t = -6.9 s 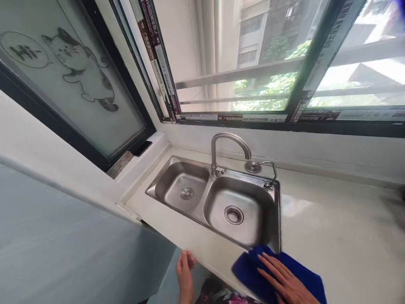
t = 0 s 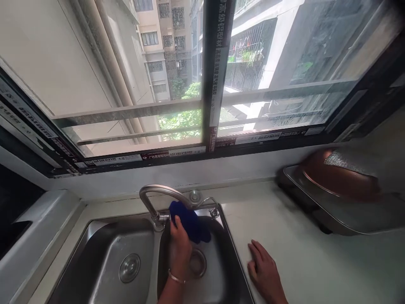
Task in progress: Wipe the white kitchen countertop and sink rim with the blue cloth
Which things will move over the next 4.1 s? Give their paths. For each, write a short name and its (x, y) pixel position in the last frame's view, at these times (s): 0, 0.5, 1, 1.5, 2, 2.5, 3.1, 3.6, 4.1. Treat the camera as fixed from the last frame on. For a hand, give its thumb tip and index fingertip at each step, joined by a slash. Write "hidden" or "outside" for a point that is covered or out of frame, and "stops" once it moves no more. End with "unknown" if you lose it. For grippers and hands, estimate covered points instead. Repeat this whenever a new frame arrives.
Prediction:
blue cloth: (189, 223) (189, 218) (188, 215) (187, 211) (198, 211) (220, 245) (228, 215) (235, 248) (245, 300)
right hand: (252, 261)/(248, 246) (253, 263)/(249, 245) (252, 263)/(249, 246) (253, 262)/(249, 245) (252, 260)/(248, 244) (252, 259)/(247, 242) (253, 260)/(247, 243) (252, 259)/(246, 244) (269, 292)/(247, 279)

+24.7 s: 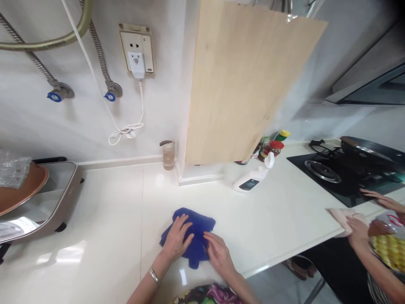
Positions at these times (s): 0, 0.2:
left hand: (190, 233)/(192, 223) (182, 215)/(182, 207)
right hand: (212, 243)/(204, 235) (208, 228)/(206, 216)

